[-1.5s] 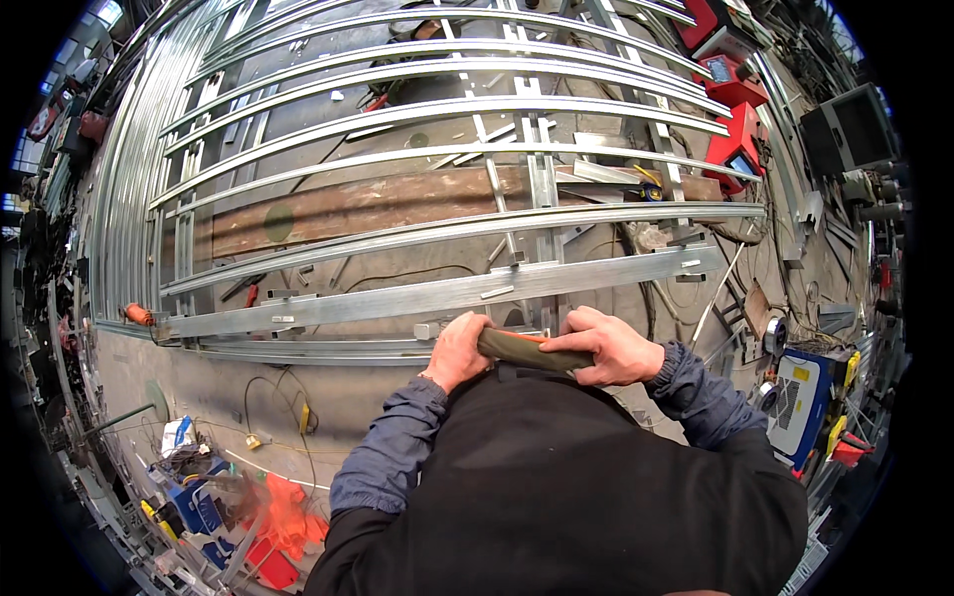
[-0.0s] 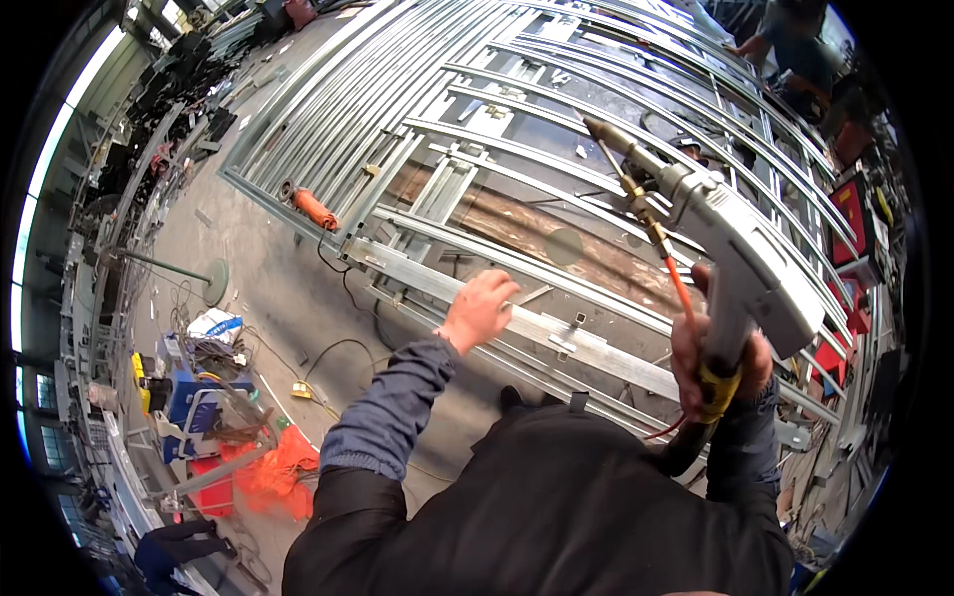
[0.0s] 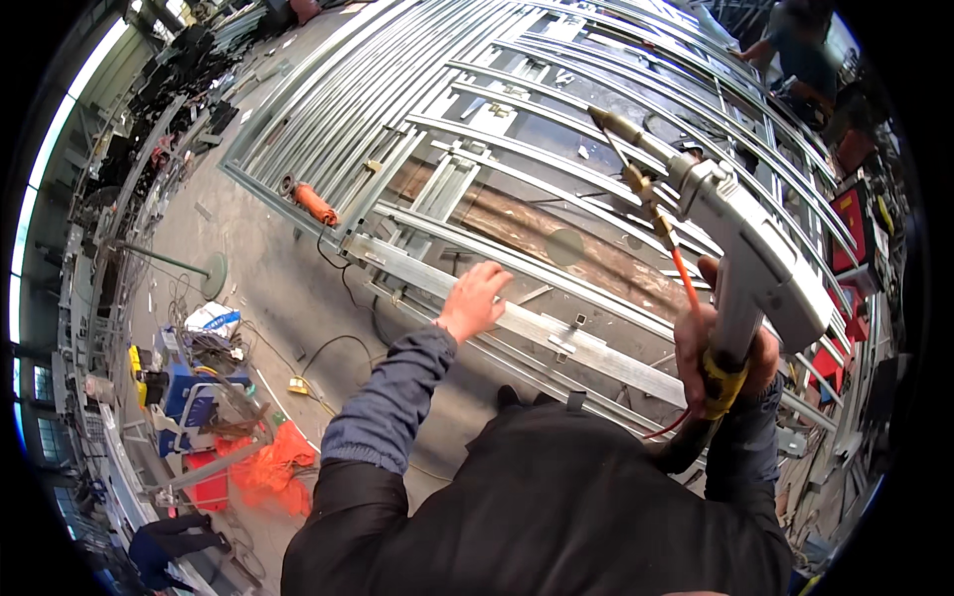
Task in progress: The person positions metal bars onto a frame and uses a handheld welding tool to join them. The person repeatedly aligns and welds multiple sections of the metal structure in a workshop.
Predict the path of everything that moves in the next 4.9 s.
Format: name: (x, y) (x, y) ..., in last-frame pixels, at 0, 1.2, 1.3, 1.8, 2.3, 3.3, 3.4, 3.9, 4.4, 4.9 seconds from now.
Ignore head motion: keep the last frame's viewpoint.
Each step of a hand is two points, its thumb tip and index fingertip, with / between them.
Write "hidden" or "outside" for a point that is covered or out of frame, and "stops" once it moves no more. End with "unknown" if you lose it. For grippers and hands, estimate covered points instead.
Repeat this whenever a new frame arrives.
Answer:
silver handheld laser welding gun with yellow-taped grip: (738, 241) (395, 249) (396, 249) (398, 250) (389, 240) (393, 246) (395, 245) (400, 251) (399, 247) (453, 176)
left hand: (504, 300)/(510, 277) (508, 278)/(507, 252) (508, 278)/(507, 252) (508, 278)/(508, 253) (507, 277)/(508, 252) (507, 279)/(507, 254) (508, 280)/(508, 254) (504, 282)/(505, 258) (503, 282)/(507, 254) (496, 271)/(501, 253)
right hand: (767, 334)/(692, 255) (403, 265)/(421, 256) (404, 266)/(420, 257) (406, 264)/(419, 261) (396, 255)/(418, 248) (403, 259)/(422, 250) (402, 259)/(422, 252) (409, 264)/(427, 259) (406, 260)/(424, 255) (464, 176)/(463, 207)

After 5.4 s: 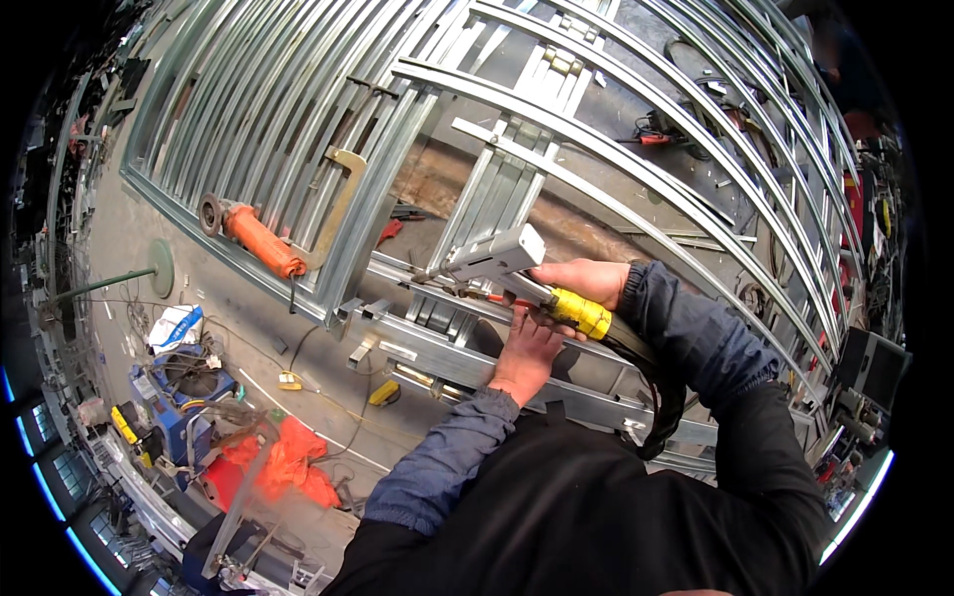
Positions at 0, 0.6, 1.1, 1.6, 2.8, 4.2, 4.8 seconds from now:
silver handheld laser welding gun with yellow-taped grip: (502, 261) (498, 261) (497, 260) (500, 260) (725, 354) (642, 430) (645, 428)
left hand: (554, 345)/(561, 328) (556, 344)/(561, 331) (559, 343)/(562, 328) (558, 342)/(558, 328) (540, 334)/(548, 304) (584, 345)/(588, 317) (588, 346)/(596, 308)
right hand: (529, 268)/(516, 305) (524, 268)/(512, 303) (526, 266)/(513, 301) (529, 267)/(508, 300) (748, 373)/(707, 381) (658, 457)/(656, 433) (659, 457)/(656, 435)

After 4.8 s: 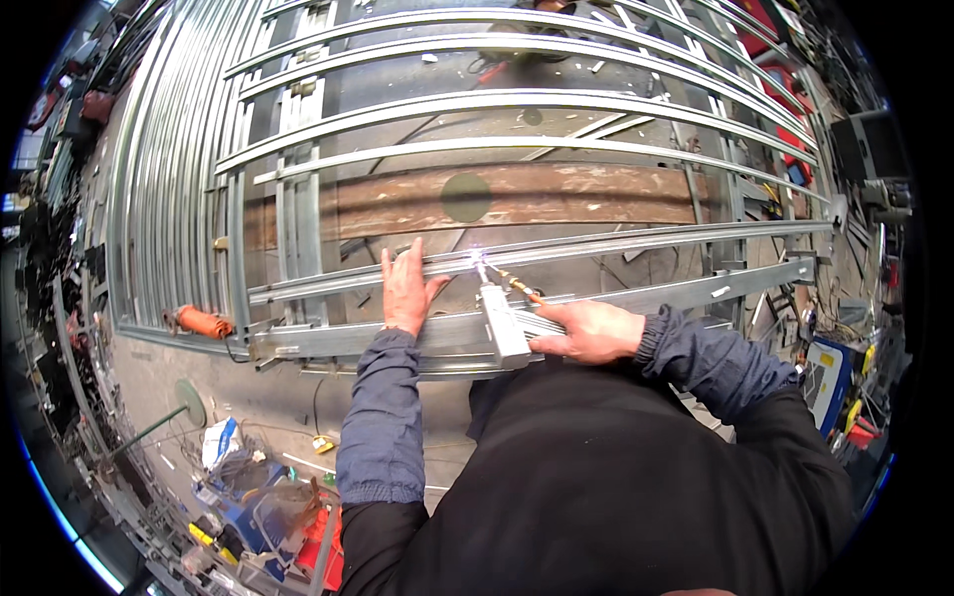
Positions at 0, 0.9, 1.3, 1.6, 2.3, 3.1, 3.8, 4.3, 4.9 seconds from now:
silver handheld laser welding gun with yellow-taped grip: (504, 322) (507, 323) (511, 323) (513, 323) (582, 320) (543, 214) (541, 217) (544, 216) (557, 231)
left hand: (447, 277)/(421, 240) (428, 284)/(409, 239) (419, 275)/(401, 241) (415, 276)/(396, 240) (411, 284)/(394, 263) (411, 288)/(383, 263) (434, 293)/(420, 272) (433, 292)/(399, 262) (424, 287)/(382, 258)
right hand: (534, 345)/(542, 326) (538, 346)/(547, 325) (542, 345)/(549, 322) (543, 345)/(549, 322) (625, 334)/(596, 319) (568, 203)/(569, 244) (564, 207)/(565, 249) (570, 205)/(566, 250) (591, 225)/(579, 257)

